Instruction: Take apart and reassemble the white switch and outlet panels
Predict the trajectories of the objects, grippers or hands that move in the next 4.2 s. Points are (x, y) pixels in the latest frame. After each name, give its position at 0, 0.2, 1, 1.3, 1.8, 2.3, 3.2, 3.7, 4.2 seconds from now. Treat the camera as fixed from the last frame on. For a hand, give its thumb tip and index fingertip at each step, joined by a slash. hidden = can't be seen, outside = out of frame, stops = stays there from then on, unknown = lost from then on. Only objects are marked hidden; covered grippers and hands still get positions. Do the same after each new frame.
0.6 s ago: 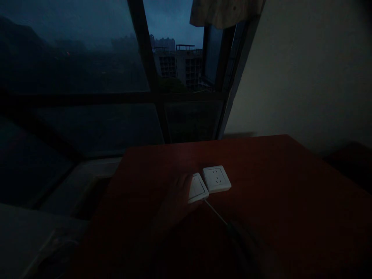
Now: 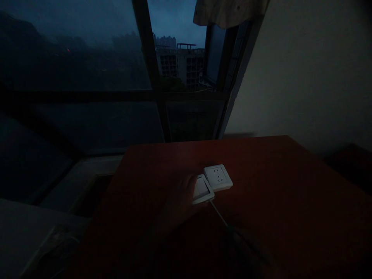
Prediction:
green-handled screwdriver: (230, 229) (226, 228) (228, 229) (237, 217) (240, 211) (232, 190) (233, 186) (236, 204) (237, 203)
switch base with dark inner plate: (201, 191) (202, 194) (200, 196) (202, 195) (200, 198) (199, 198) (199, 197) (201, 199) (197, 199)
white square switch frame: (201, 189) (202, 192) (172, 177) stops
white switch rocker: (203, 187) (204, 190) (204, 192) (206, 192) (203, 196) (203, 195) (202, 195) (204, 195) (172, 176)
white switch rocker: (196, 189) (197, 193) (196, 194) (200, 195) (196, 198) (196, 197) (195, 197) (198, 198) (193, 198)
left hand: (207, 205)/(201, 177) (208, 209)/(202, 178) (185, 182)/(183, 169) (210, 210)/(203, 179) (204, 213)/(204, 185) (205, 211)/(206, 186) (204, 209)/(204, 185) (207, 210)/(206, 185) (177, 178)/(170, 171)
right hand: (230, 255)/(227, 231) (226, 252)/(223, 230) (230, 256)/(226, 229) (242, 224)/(235, 216) (251, 218)/(238, 212) (241, 199)/(237, 198) (237, 189)/(241, 194) (238, 200)/(236, 209) (241, 203)/(236, 210)

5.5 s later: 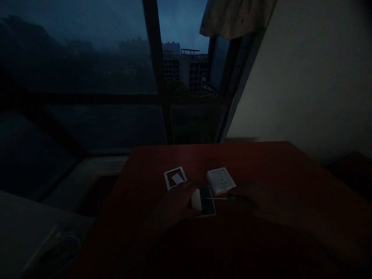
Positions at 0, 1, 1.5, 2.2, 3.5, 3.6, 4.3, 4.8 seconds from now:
green-handled screwdriver: (231, 198) (231, 202) (232, 203) (235, 211) (236, 191) (236, 191) (221, 189) (217, 186)
white switch rocker: (196, 200) (196, 200) (197, 202) (169, 178) stops
left hand: (199, 214)/(202, 191) (198, 213)/(201, 191) (199, 215)/(202, 191) (171, 185)/(174, 171) (203, 223)/(204, 190) stops

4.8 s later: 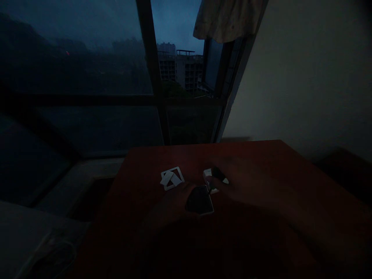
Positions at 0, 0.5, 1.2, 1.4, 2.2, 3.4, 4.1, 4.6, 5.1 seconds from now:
right hand: (214, 179)/(210, 169) (210, 172)/(214, 163) (218, 169)/(220, 165) (216, 178)/(212, 165) (217, 170)/(216, 168) (216, 171)/(211, 166) (211, 167)/(214, 169) (215, 167)/(216, 164) (217, 172)/(212, 163)

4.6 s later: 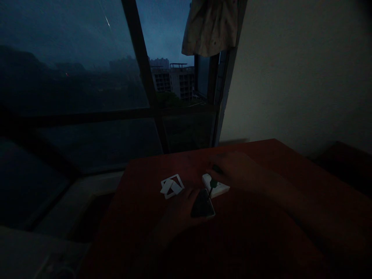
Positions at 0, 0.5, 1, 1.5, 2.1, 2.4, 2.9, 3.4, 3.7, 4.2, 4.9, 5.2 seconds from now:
green-handled screwdriver: (213, 183) (213, 182) (213, 183) (215, 181) (215, 184) (221, 181) (238, 189) (239, 198) (237, 200) (237, 199) (237, 199) (240, 198)
left hand: (208, 222)/(203, 191) (207, 222)/(203, 191) (208, 221)/(201, 190) (208, 222)/(203, 191) (206, 223)/(202, 191) (205, 215)/(202, 191) (209, 203)/(211, 203) (214, 200)/(212, 195) (211, 198)/(210, 195) (162, 206)/(163, 206) (141, 221)/(144, 217) (150, 212)/(150, 207)
right hand: (211, 171)/(212, 168) (213, 175)/(208, 166) (214, 180)/(206, 168) (213, 173)/(211, 167) (218, 178)/(209, 177) (234, 179)/(224, 172) (254, 187)/(252, 186) (255, 195)/(253, 193) (251, 196)/(250, 194) (252, 196)/(250, 194) (252, 196)/(250, 194) (257, 194)/(254, 196)

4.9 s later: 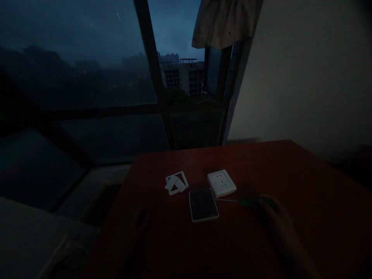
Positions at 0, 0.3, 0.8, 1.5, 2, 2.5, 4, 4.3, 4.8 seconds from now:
green-handled screwdriver: (243, 201) (247, 201) (234, 193) (213, 185) (202, 183) (192, 184) (193, 186) (193, 187) (193, 182)
left hand: (145, 213)/(148, 210) (154, 206)/(154, 201) (199, 216)/(194, 190) (200, 215)/(195, 190) (201, 215)/(196, 189) (201, 213)/(195, 189) (201, 215)/(198, 192) stops
right hand: (260, 200)/(258, 197) (265, 199)/(261, 199) (251, 183)/(251, 181) (217, 176)/(219, 174) (195, 181)/(204, 175) (186, 180)/(185, 173) (183, 175)/(191, 174) (186, 187)/(179, 173) (189, 183)/(183, 174)

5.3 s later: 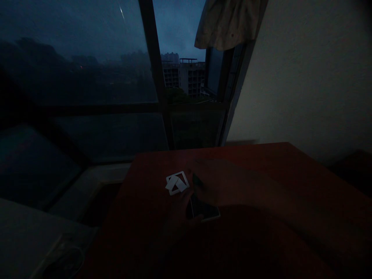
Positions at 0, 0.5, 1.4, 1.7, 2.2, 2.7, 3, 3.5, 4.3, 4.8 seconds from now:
right hand: (195, 186)/(189, 175) (196, 181)/(192, 173) (195, 177)/(200, 172) (197, 178)/(197, 170) (197, 179)/(200, 173) (195, 181)/(198, 174) (197, 192)/(191, 177) (198, 182)/(195, 175) (195, 188)/(193, 181) (199, 184)/(193, 180)

